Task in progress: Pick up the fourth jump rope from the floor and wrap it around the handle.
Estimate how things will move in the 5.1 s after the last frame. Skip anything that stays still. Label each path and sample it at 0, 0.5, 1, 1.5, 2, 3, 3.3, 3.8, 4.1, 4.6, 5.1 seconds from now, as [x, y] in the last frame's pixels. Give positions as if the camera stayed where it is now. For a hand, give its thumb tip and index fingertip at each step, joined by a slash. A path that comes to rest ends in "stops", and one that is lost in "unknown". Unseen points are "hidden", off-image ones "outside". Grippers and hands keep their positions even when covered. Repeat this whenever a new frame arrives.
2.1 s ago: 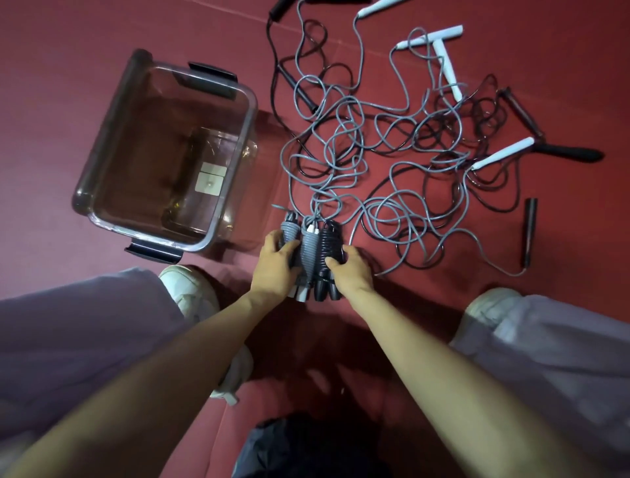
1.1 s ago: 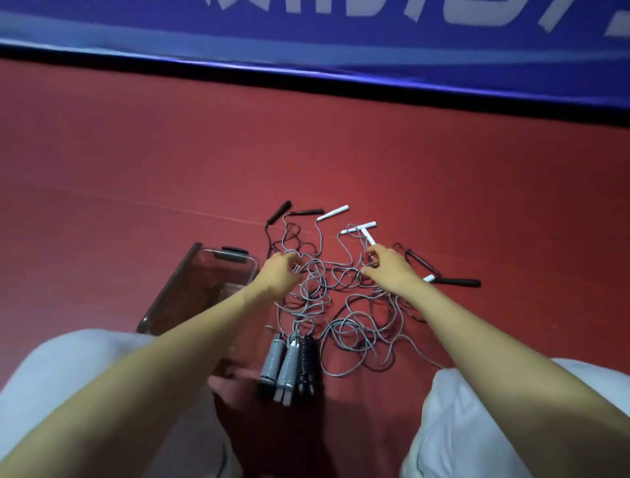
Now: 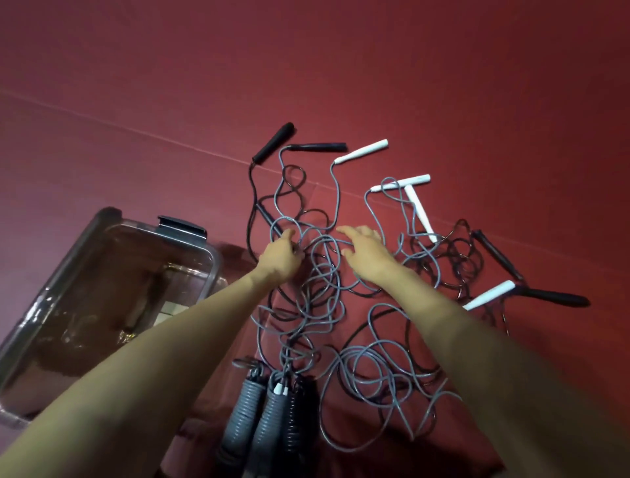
gray jump rope with white handles: [323, 251] [333, 233] [385, 237] [413, 318] [433, 294] outside [604, 209] [593, 177] outside [506, 192] [497, 163]
left hand: [301, 251]/[295, 235] [300, 233]/[313, 237] [311, 233]/[321, 255] unknown
right hand: [346, 248]/[337, 227] [354, 252]/[353, 252] [435, 267]/[425, 294] unknown

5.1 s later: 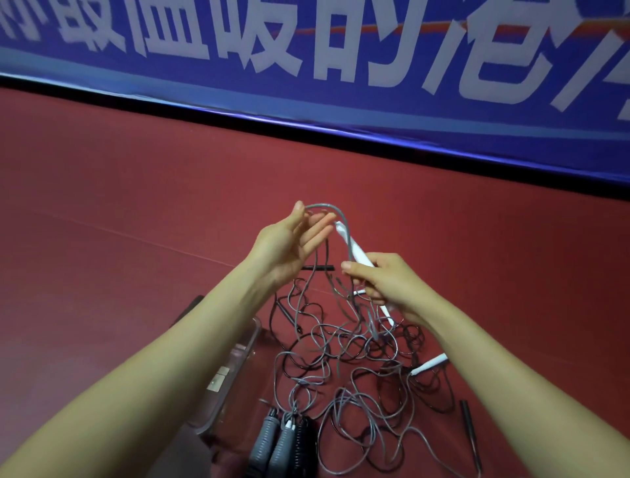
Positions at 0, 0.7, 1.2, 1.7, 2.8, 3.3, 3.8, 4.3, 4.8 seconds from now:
gray jump rope with white handles: [361, 261] [373, 262] [357, 277] [365, 262] [357, 268] [397, 242] [365, 268] [390, 240] [369, 270]
left hand: [308, 207]/[319, 213] [330, 253]/[328, 254] [333, 236]/[329, 225] [314, 280]/[333, 270] [311, 239]/[308, 237] [345, 282]/[348, 308] [313, 230]/[319, 231] [347, 324]/[368, 319] [321, 239]/[321, 232]
right hand: [342, 264]/[348, 275] [349, 251]/[353, 261] [328, 279]/[340, 281] [339, 258]/[337, 267] [329, 274]/[333, 274] [372, 238]/[373, 240] [344, 258]/[333, 266] [363, 233]/[362, 230] [346, 256]/[335, 260]

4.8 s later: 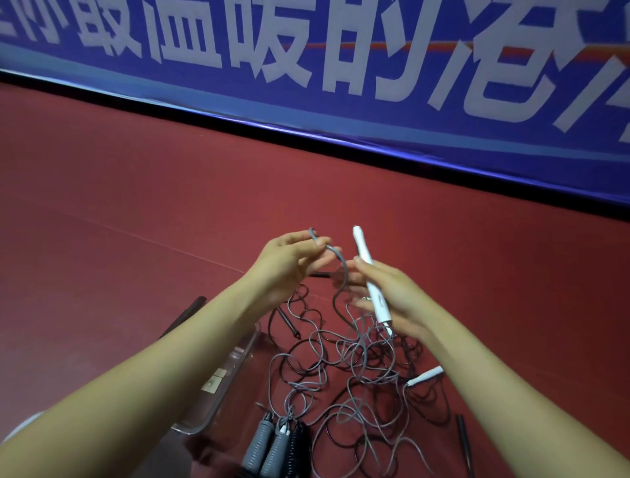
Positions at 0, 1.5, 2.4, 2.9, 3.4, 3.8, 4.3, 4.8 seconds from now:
gray jump rope with white handles: [371, 276] [368, 260] [357, 271] [384, 252] [360, 272] [379, 259] [364, 273] [353, 289]
left hand: [325, 244]/[326, 238] [308, 283]/[321, 267] [286, 217]/[292, 218] [351, 311]/[352, 312] [299, 219]/[305, 222] [351, 328]/[363, 312] [336, 255]/[340, 253] [293, 233]/[298, 229]
right hand: [349, 261]/[338, 265] [340, 260]/[340, 258] [332, 274]/[332, 270] [357, 244]/[357, 240] [334, 277]/[333, 271] [351, 257]/[352, 253] [348, 260]/[340, 262] [332, 275]/[325, 269]

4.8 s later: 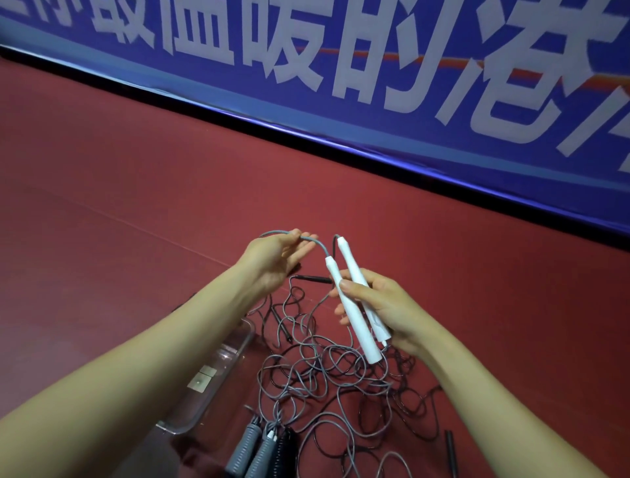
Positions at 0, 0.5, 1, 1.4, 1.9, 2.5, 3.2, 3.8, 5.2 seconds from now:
gray jump rope with white handles: [356, 299] [360, 303] [367, 294] [358, 281] [401, 240] [398, 250] [355, 275] [348, 274] [364, 267]
left hand: [299, 237]/[304, 233] [322, 227]/[333, 230] [337, 243]/[338, 243] [329, 236]/[326, 239] [346, 256]/[340, 279] [373, 293]/[364, 298] [334, 242]/[324, 237] [323, 223]/[311, 216] [368, 257]/[371, 258]
right hand: [337, 283]/[330, 277] [338, 295]/[328, 283] [349, 289]/[340, 271] [344, 294]/[360, 296] [381, 245]/[385, 256] [377, 237]/[375, 249] [334, 297]/[347, 290] [324, 299]/[334, 302] [334, 287]/[333, 288]

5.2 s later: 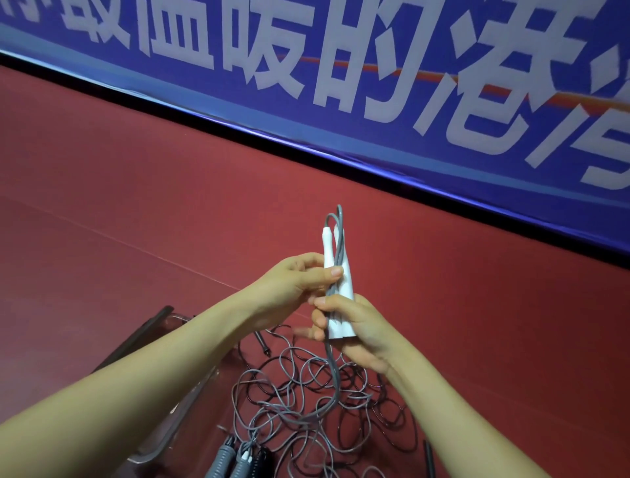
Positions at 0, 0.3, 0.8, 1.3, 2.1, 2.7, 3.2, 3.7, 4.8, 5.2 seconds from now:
gray jump rope with white handles: [339, 283] [335, 281] [326, 278] [342, 257] [370, 252] [320, 278] [326, 285] [283, 359] [348, 262] [344, 262]
left hand: [342, 273]/[345, 273] [342, 270]/[348, 266] [333, 268]/[339, 264] [336, 246]/[355, 257] [340, 299]/[317, 330] [306, 310]/[283, 321] [298, 292]/[288, 302] [293, 329]/[278, 329] [341, 295]/[326, 302] [338, 291]/[321, 298]
right hand: [307, 303]/[306, 306] [304, 305]/[304, 307] [310, 301]/[300, 291] [320, 277]/[314, 281] [348, 264]/[348, 279] [309, 302]/[310, 297] [319, 310]/[323, 313] [294, 398]/[309, 376] [335, 298]/[338, 287] [325, 293]/[321, 282]

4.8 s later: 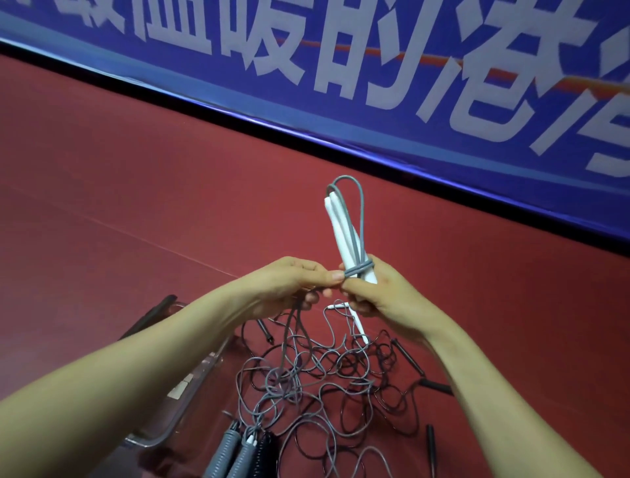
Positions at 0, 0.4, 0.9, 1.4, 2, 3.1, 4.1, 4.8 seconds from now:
gray jump rope with white handles: [352, 248] [349, 248] [351, 245] [309, 297] [328, 290] [357, 249] [311, 324] [356, 249]
left hand: [346, 281]/[331, 288] [343, 277]/[326, 284] [346, 272]/[326, 311] [300, 298]/[310, 295] [331, 305]/[321, 314] [346, 285]/[337, 284] [325, 306]/[318, 297] [350, 292]/[344, 296]
right hand: [339, 285]/[343, 273] [330, 279]/[326, 268] [355, 239]/[348, 252] [312, 329]/[322, 307] [348, 305]/[353, 285] [337, 276]/[355, 269] [312, 348]/[321, 335] [355, 267]/[374, 253]

